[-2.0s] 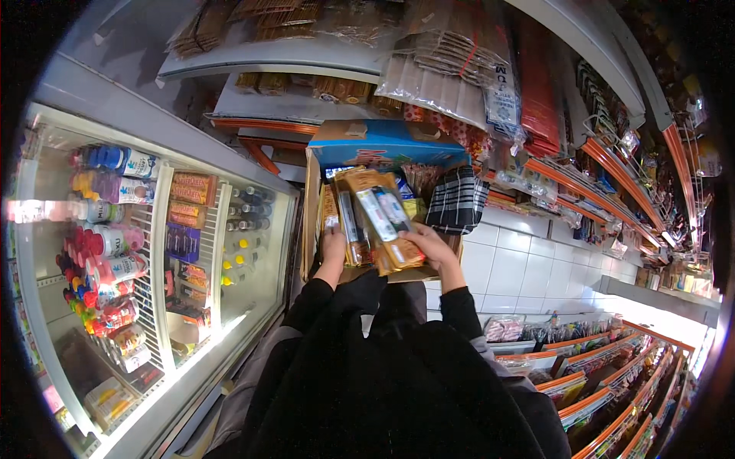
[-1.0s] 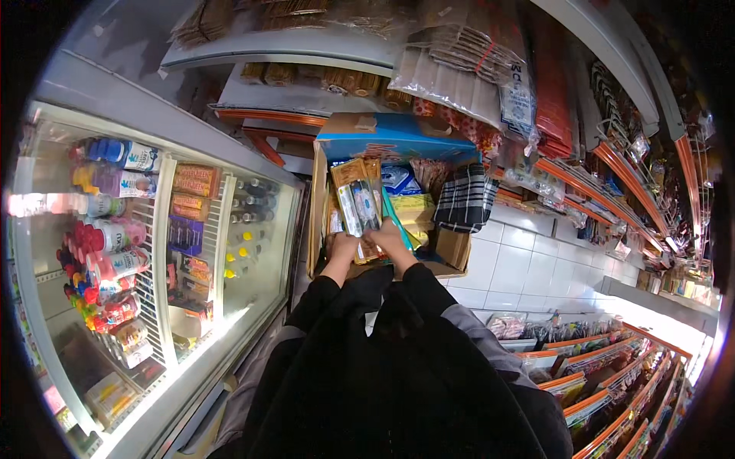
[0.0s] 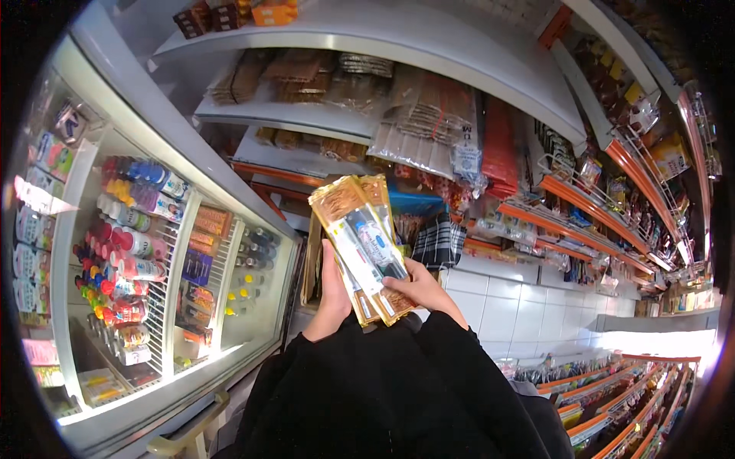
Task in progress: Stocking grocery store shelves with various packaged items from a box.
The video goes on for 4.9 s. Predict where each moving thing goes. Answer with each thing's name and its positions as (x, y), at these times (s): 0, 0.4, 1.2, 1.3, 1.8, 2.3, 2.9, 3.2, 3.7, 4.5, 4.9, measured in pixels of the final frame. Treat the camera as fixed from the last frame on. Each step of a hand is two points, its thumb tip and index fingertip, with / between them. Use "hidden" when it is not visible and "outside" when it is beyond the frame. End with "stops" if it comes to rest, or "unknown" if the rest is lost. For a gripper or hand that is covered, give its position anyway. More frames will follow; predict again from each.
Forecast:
stack of gold-brown packets: (363, 247) (347, 224) (361, 237) (361, 237) (354, 241) (317, 254) (274, 314) (264, 302) (282, 257) (324, 257) (328, 265)
single gold-brown packet: (326, 261) (326, 261) (326, 261) (326, 261) hidden hidden (332, 266) (341, 267) (386, 247) (362, 283) (352, 264)
left hand: (326, 241)/(356, 233) (322, 232)/(344, 213) (345, 245)/(358, 232) (344, 244)/(357, 229) (328, 239)/(351, 227) (296, 252)/(321, 240) (253, 312)/(270, 296) (249, 295)/(275, 282) (273, 246)/(305, 234) (348, 217)/(340, 193) (298, 321)/(308, 305)
right hand: (385, 280)/(384, 265) (375, 271)/(394, 214) (385, 228)/(394, 228) (381, 226)/(392, 227) (372, 223)/(371, 223) (349, 229)/(343, 230) (336, 287)/(342, 292) (352, 275)/(354, 276) (411, 267)/(411, 260) (391, 224)/(371, 227) (357, 220)/(351, 198)

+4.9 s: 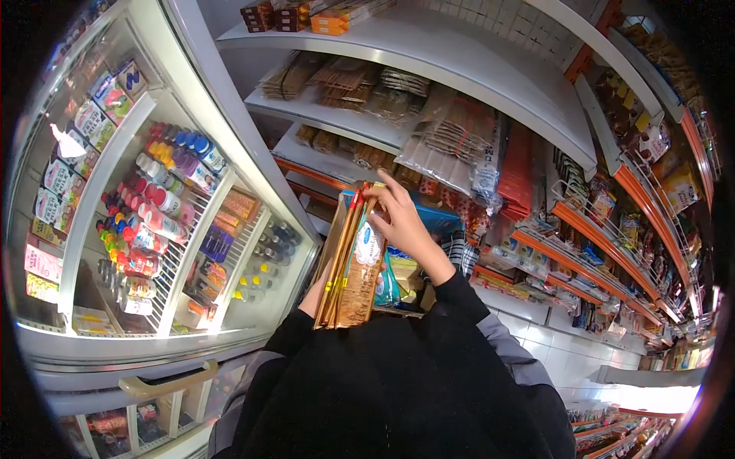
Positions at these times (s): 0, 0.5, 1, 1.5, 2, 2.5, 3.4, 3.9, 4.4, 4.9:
stack of gold-brown packets: (341, 258) (349, 259) (353, 239) (383, 187) (387, 211) (380, 182) (408, 33) (401, 34) (400, 33) (406, 29)
single gold-brown packet: (364, 259) (374, 260) (381, 243) hidden hidden hidden hidden hidden hidden hidden
left hand: (302, 306)/(315, 292) (322, 299)/(339, 284) (318, 291)/(335, 279) (342, 230)/(350, 189) (368, 257)/(364, 221) (374, 223)/(367, 194) (391, 11)/(375, 14) (380, 23)/(377, 17) (375, 25)/(375, 15) (378, 13)/(379, 10)
right hand: (374, 217)/(372, 196) (379, 255)/(371, 255) (384, 242)/(377, 229) (376, 196)/(385, 181) (376, 209)/(411, 189) (380, 207)/(422, 170) (423, 14)/(415, 24) (405, 19)/(419, 24) (412, 13)/(423, 13) (409, 8)/(423, 6)

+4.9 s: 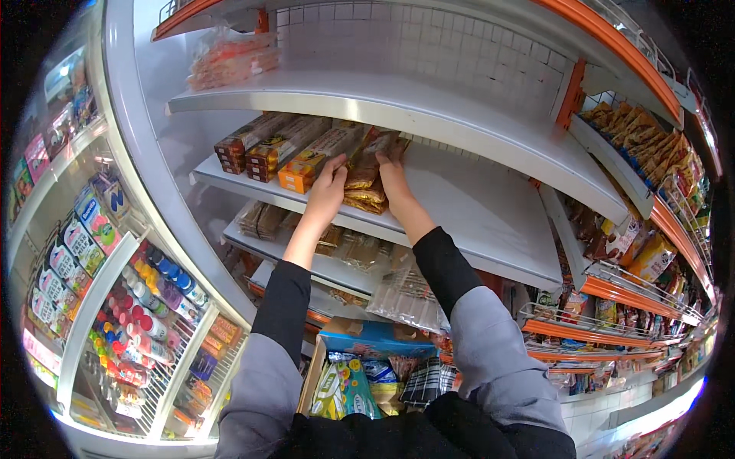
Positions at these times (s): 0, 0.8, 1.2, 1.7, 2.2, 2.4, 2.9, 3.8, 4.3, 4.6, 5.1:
teal floral Ullas packet: (363, 404) (363, 404) (354, 394) (371, 392) (341, 391) (334, 367) (422, 283) (421, 189) (426, 191) (415, 206) hidden
left hand: (343, 164)/(344, 156) (321, 346)/(333, 347) (331, 401)/(334, 402) (335, 399)/(338, 402) (335, 380)/(342, 380) (328, 364)/(333, 359) (378, 327)/(383, 310) (391, 211)/(383, 209) (394, 221)/(387, 212) (344, 309)/(349, 306) (335, 420)/(322, 408)
right hand: (373, 150)/(388, 140) (390, 321)/(392, 309) (357, 413)/(374, 403) (378, 403)/(382, 397) (347, 415)/(348, 407) (339, 407)/(348, 389) (418, 328)/(422, 311) (425, 201)/(436, 204) (444, 191)/(454, 201) (443, 288)/(442, 280) (365, 416)/(374, 410)

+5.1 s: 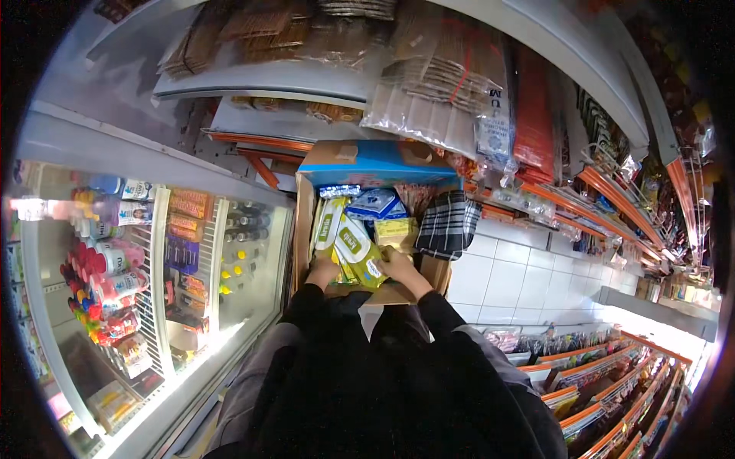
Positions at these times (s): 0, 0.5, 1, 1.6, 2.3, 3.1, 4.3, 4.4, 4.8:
stack of olive-green and white packets: (348, 242) (359, 238) (343, 236) (345, 250) (343, 249) (360, 267) (285, 195) (295, 179) (351, 141)
left hand: (340, 270)/(323, 256) (338, 265)/(332, 263) (334, 251)/(336, 254) (335, 245)/(331, 249) (326, 230)/(338, 235) (349, 257)/(364, 255) (347, 304)/(279, 213) (390, 283)/(309, 205) (423, 255)/(316, 164)
right hand: (373, 263)/(382, 252) (375, 256)/(379, 245) (352, 262)/(361, 255) (369, 267)/(374, 264) (356, 253)/(363, 262) (383, 297)/(380, 296) (533, 255)/(487, 193) (534, 242)/(482, 180) (516, 220)/(466, 168)

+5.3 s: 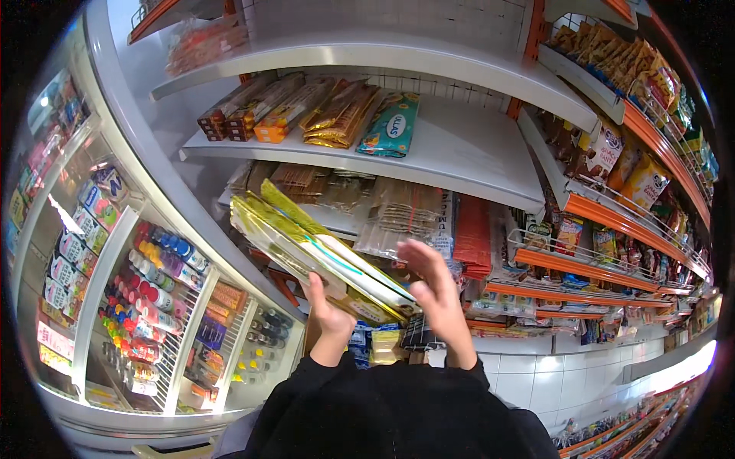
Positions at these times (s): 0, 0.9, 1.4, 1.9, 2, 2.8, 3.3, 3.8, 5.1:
stack of olive-green and white packets: (322, 257) (433, 215) (462, 136) (453, 130) stops
stack of yellow floral packets: (337, 339) (337, 339) (337, 339) (337, 339) (337, 339) (337, 339) (337, 339) (344, 342) (347, 353)
left hand: (304, 277)/(315, 251) (423, 216)/(416, 185) (449, 151)/(435, 130) (448, 154)/(433, 135) (446, 153)/(435, 135) (442, 156)/(437, 145) (375, 255)/(383, 250) (348, 360)/(336, 351) (338, 352)/(342, 355)
right hand: (413, 288)/(416, 239) (439, 260)/(441, 234) (465, 131)/(458, 140) (456, 137)/(470, 131) (452, 136)/(464, 129) (457, 131)/(460, 125) (469, 231)/(480, 220) (351, 365)/(359, 362) (352, 357)/(358, 355)

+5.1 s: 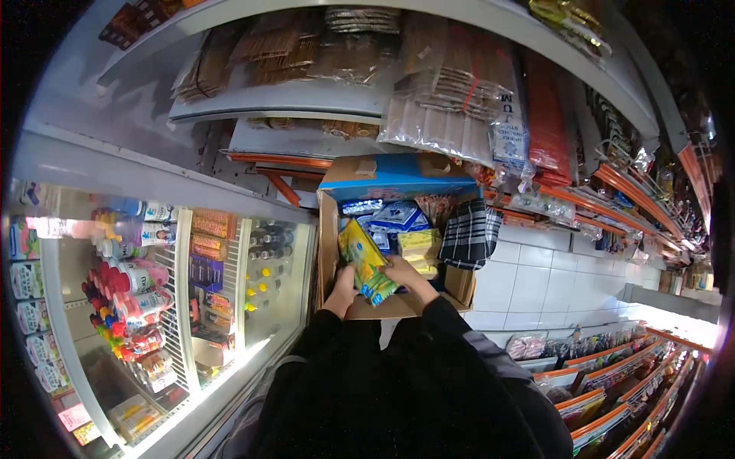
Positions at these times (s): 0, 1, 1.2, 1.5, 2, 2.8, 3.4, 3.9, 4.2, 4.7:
stack of olive-green and white packets: (568, 23) (568, 23) (568, 23) (568, 23) (568, 23) (568, 23) (568, 23) outside outside outside
stack of yellow floral packets: (366, 262) (488, 265) (507, 263) (566, 233) hidden hidden hidden hidden hidden hidden
left hand: (356, 262)/(360, 262) (486, 276)/(462, 227) (506, 272)/(477, 223) (534, 244)/(489, 179) (629, 201)/(600, 119) (637, 160)/(644, 113) (637, 88)/(637, 48) (567, 24)/outside (556, 19)/(561, 1) (557, 28)/(576, 14)
right hand: (375, 268)/(379, 262) (511, 249)/(463, 228) (519, 244)/(476, 222) (527, 283)/(500, 250) (594, 247)/(605, 201) (644, 170)/(671, 145) (636, 106)/(643, 83) (634, 88)/(643, 63) (590, 70)/(608, 55) (604, 61)/(612, 59)

